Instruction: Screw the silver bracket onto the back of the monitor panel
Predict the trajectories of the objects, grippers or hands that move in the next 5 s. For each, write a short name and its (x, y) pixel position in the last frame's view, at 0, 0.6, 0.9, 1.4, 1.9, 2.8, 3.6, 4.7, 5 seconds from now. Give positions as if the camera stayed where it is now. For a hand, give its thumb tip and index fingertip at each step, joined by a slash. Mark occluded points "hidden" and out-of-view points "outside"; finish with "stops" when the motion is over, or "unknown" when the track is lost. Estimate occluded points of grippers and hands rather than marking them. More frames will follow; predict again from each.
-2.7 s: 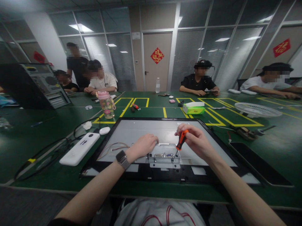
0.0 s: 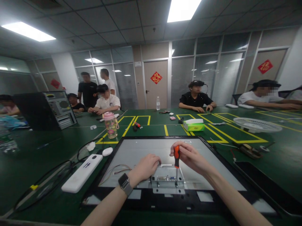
right hand: (179, 147)/(173, 147) (178, 154)/(175, 153) (181, 152)/(177, 153) (179, 149)/(175, 150) (180, 148)/(172, 147) (179, 153)/(175, 153) (180, 151)/(174, 153) (177, 150)/(173, 151) (179, 148)/(175, 149)

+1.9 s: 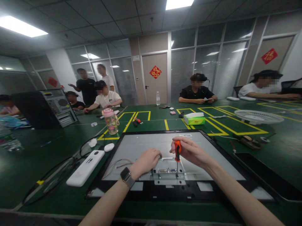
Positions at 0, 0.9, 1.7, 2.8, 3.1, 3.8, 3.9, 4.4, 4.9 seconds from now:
right hand: (180, 142)/(172, 141) (179, 147)/(175, 147) (180, 144)/(174, 147) (177, 144)/(174, 145) (179, 142)/(175, 143) stops

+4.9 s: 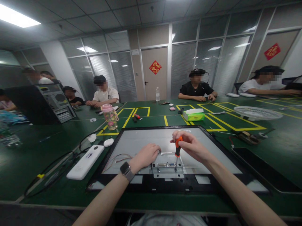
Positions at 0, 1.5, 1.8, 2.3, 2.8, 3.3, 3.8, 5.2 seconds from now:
orange and black screwdriver: (177, 151) (176, 149) (178, 151) (177, 149) (178, 150) (178, 151) (177, 150) (166, 152)
right hand: (178, 143)/(176, 140) (179, 136)/(170, 133) (177, 140)/(173, 138) (180, 135)/(172, 132) (176, 139)/(172, 135) (175, 141)/(173, 137) (178, 138)/(171, 136) (170, 144)/(169, 138)

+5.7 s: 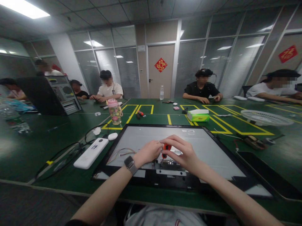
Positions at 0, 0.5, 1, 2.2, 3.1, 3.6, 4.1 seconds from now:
right hand: (164, 151)/(159, 142) (165, 137)/(161, 132) (167, 139)/(160, 134) (168, 141)/(163, 136) (167, 142)/(160, 136) (167, 141)/(162, 140) (167, 140)/(160, 139)

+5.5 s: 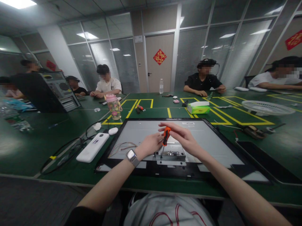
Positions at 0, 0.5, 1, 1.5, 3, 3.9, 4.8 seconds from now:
right hand: (169, 132)/(160, 125) (171, 131)/(162, 124) (168, 133)/(162, 124) (167, 134)/(161, 125) (169, 133)/(161, 130) (171, 131)/(163, 130) (169, 134)/(165, 135)

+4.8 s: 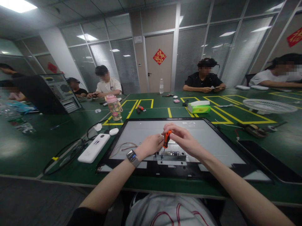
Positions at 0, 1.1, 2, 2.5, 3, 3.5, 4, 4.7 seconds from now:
right hand: (169, 134)/(165, 135) (170, 132)/(162, 126) (171, 129)/(162, 124) (169, 131)/(163, 125) (167, 135)/(165, 131) (169, 133)/(166, 134) (171, 133)/(165, 133) (169, 131)/(163, 126)

